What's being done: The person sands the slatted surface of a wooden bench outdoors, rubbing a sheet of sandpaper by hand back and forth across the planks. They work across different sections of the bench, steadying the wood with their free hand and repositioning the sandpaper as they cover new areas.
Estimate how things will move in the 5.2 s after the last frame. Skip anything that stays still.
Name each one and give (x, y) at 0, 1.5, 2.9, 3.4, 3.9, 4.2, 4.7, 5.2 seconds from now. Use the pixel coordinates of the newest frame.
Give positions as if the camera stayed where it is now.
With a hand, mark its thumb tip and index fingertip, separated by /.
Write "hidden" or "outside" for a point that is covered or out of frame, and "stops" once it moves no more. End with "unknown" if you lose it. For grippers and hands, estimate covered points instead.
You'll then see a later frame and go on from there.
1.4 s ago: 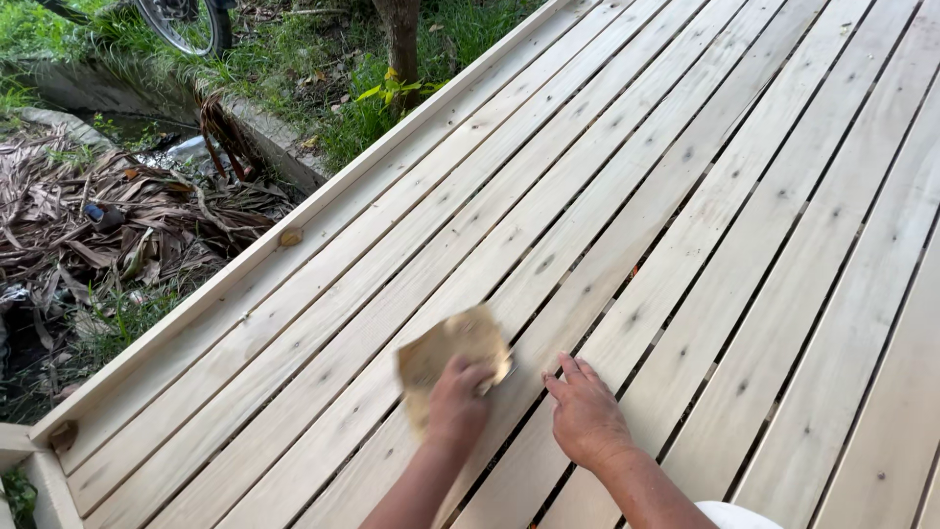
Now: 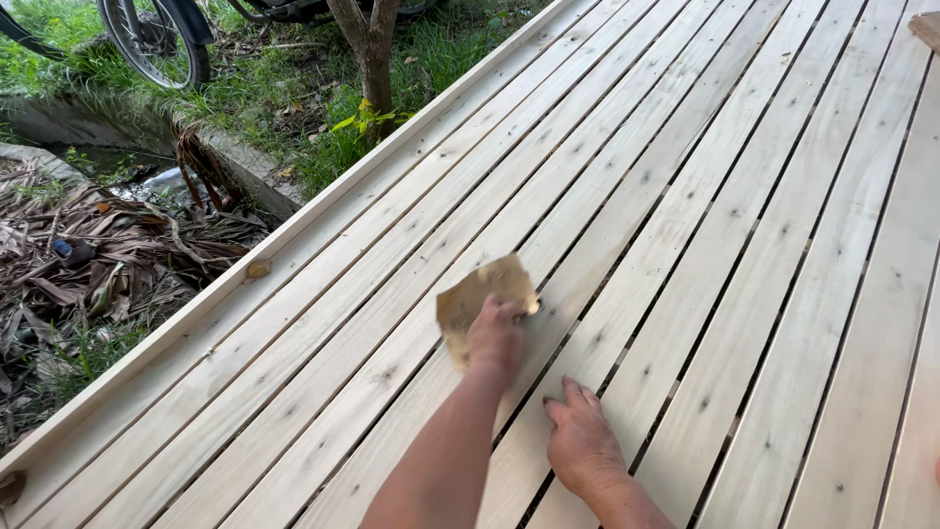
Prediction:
tan-backed black sandpaper sheets: (486, 307) (353, 515) (534, 321) (404, 493) (467, 411) outside (513, 350) outside
left hand: (510, 319)/(522, 310) outside/(398, 512) (566, 337)/(578, 325) outside/(450, 504) (487, 448)/(508, 426) outside (542, 369)/(557, 355) outside
right hand: (563, 423)/(547, 401) (584, 430)/(565, 404) (594, 420)/(581, 406) (605, 410)/(592, 389) (629, 418)/(612, 394) (626, 401)/(621, 379) (631, 403)/(626, 382) (622, 407)/(616, 388)

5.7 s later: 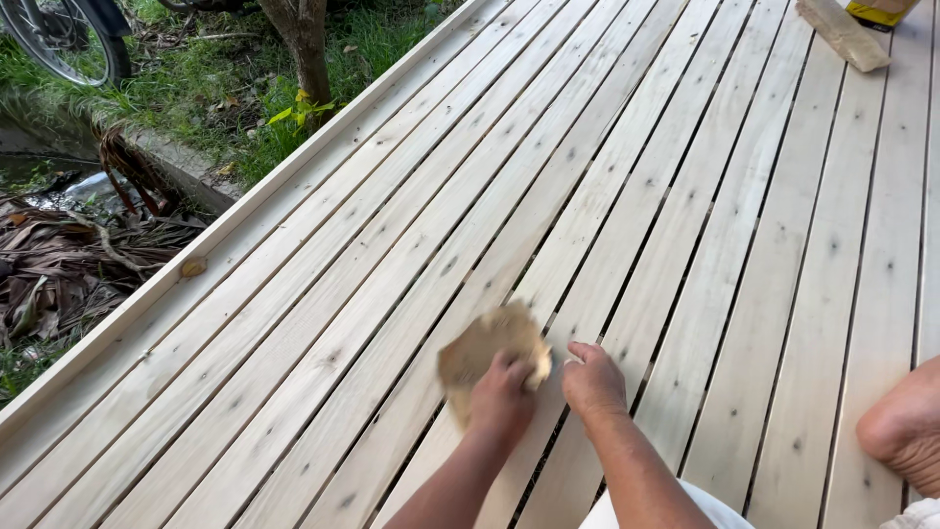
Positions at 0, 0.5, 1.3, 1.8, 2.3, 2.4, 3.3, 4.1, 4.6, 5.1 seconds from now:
tan-backed black sandpaper sheets: (492, 359) (506, 338) (422, 473) (482, 371) (478, 489) (501, 448) (561, 330) (564, 325) (461, 504) (552, 350)
left hand: (523, 388)/(533, 372) (538, 367)/(545, 351) (454, 495)/(467, 472) (510, 403)/(522, 381) (505, 510)/(520, 491) (529, 482)/(543, 465) (605, 351)/(604, 346) (596, 350)/(604, 339) (488, 499)/(499, 482) (576, 381)/(593, 366)
right hand: (574, 359)/(575, 337) (592, 341)/(582, 330) (590, 343)/(579, 334) (629, 362)/(617, 353) (595, 363)/(587, 356) (594, 364)/(585, 357) (618, 358)/(608, 348) (643, 359)/(633, 347) stops

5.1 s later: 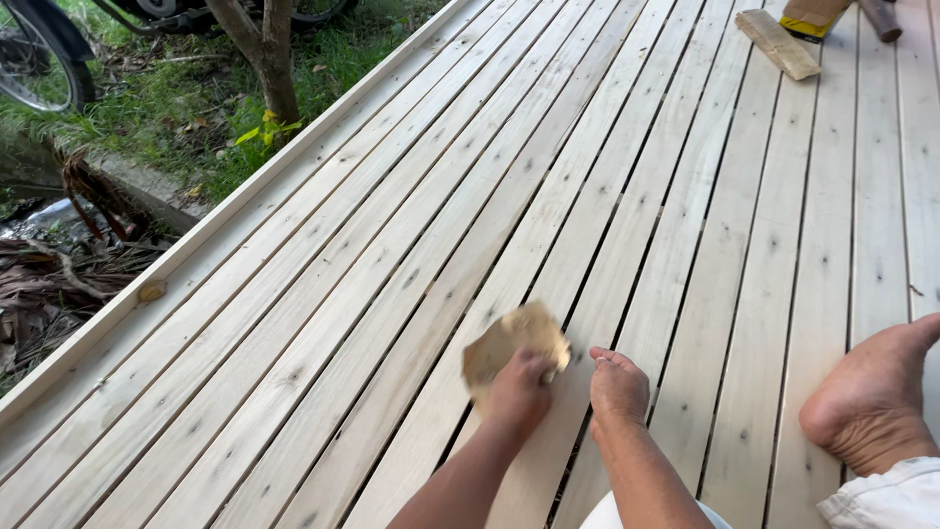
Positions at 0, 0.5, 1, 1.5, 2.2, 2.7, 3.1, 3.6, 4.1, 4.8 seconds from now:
tan-backed black sandpaper sheets: (515, 356) (499, 504) (552, 375) (556, 361) (519, 357) (452, 478) (429, 427) (451, 376) (410, 288) (424, 303)
left hand: (539, 385)/(555, 369) (520, 504)/(536, 490) (601, 407)/(598, 397) (607, 380)/(597, 372) (541, 403)/(563, 361) (466, 470)/(466, 426) (483, 439)/(472, 395) (469, 429)/(486, 371) (453, 316)/(447, 271) (463, 333)/(462, 285)
right hand: (600, 361)/(591, 351) (608, 357)/(597, 345) (611, 352)/(604, 340) (598, 349)/(591, 336) (586, 342)/(577, 327) (583, 347)/(571, 333) (561, 344)/(547, 335) (555, 352)/(542, 356) (544, 355)/(529, 361) (541, 355)/(528, 368)

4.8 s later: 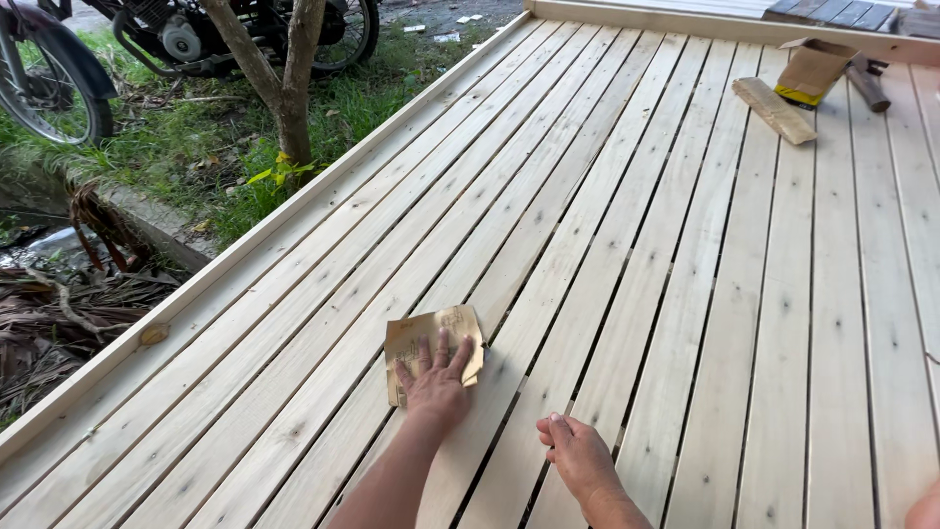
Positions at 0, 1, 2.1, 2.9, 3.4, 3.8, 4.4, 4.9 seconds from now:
tan-backed black sandpaper sheets: (433, 354) (469, 487) (412, 363) (491, 385) (564, 355) (576, 358) (564, 369) (595, 382)
left hand: (473, 388)/(472, 336) (521, 515)/(529, 469) (446, 400)/(450, 346) (527, 428)/(526, 379) (528, 342)/(557, 345) (541, 339)/(556, 337) (515, 364)/(510, 345) (521, 373)/(497, 341)
right hand: (553, 414)/(539, 427) (586, 402)/(566, 409) (569, 409)/(552, 424) (567, 410)/(556, 422) (597, 384)/(582, 387) (604, 375)/(593, 366) (604, 353)/(588, 348) (563, 410)/(561, 374)

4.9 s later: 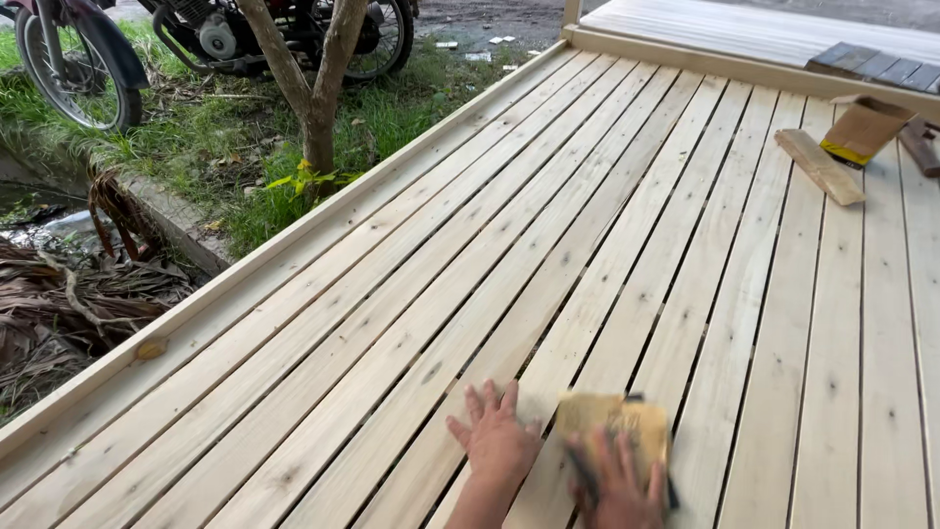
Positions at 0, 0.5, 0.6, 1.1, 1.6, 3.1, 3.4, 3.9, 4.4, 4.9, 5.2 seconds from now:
tan-backed black sandpaper sheets: (614, 445) (645, 442) (650, 442) (590, 467) (546, 419) (507, 394) (496, 359) (543, 340) (560, 349) (591, 435) (620, 358)
left hand: (536, 429)/(511, 388) (531, 437)/(519, 385) (527, 438)/(521, 389) (502, 434)/(507, 391) (467, 405)/(464, 371) (420, 394)/(398, 356) (420, 393)/(399, 357) (446, 399)/(411, 352) stops

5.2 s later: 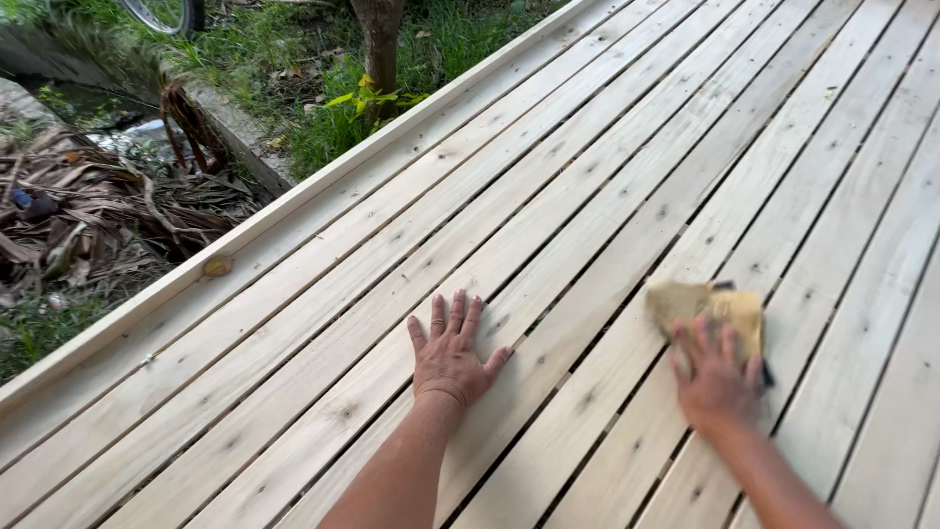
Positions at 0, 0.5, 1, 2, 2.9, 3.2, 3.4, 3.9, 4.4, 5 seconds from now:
tan-backed black sandpaper sheets: (709, 329) (759, 336) (765, 386) (710, 444) (625, 326) (591, 398) (579, 362) (563, 393) (571, 391) (598, 381)
right hand: (670, 368)/(674, 326) (716, 368)/(720, 328) (727, 422)/(736, 378) (699, 475)/(693, 437) (611, 380)/(599, 324) (587, 439)/(567, 391) (572, 420)/(555, 366) (539, 444)/(535, 392) (559, 451)/(546, 391) (582, 430)/(574, 374)

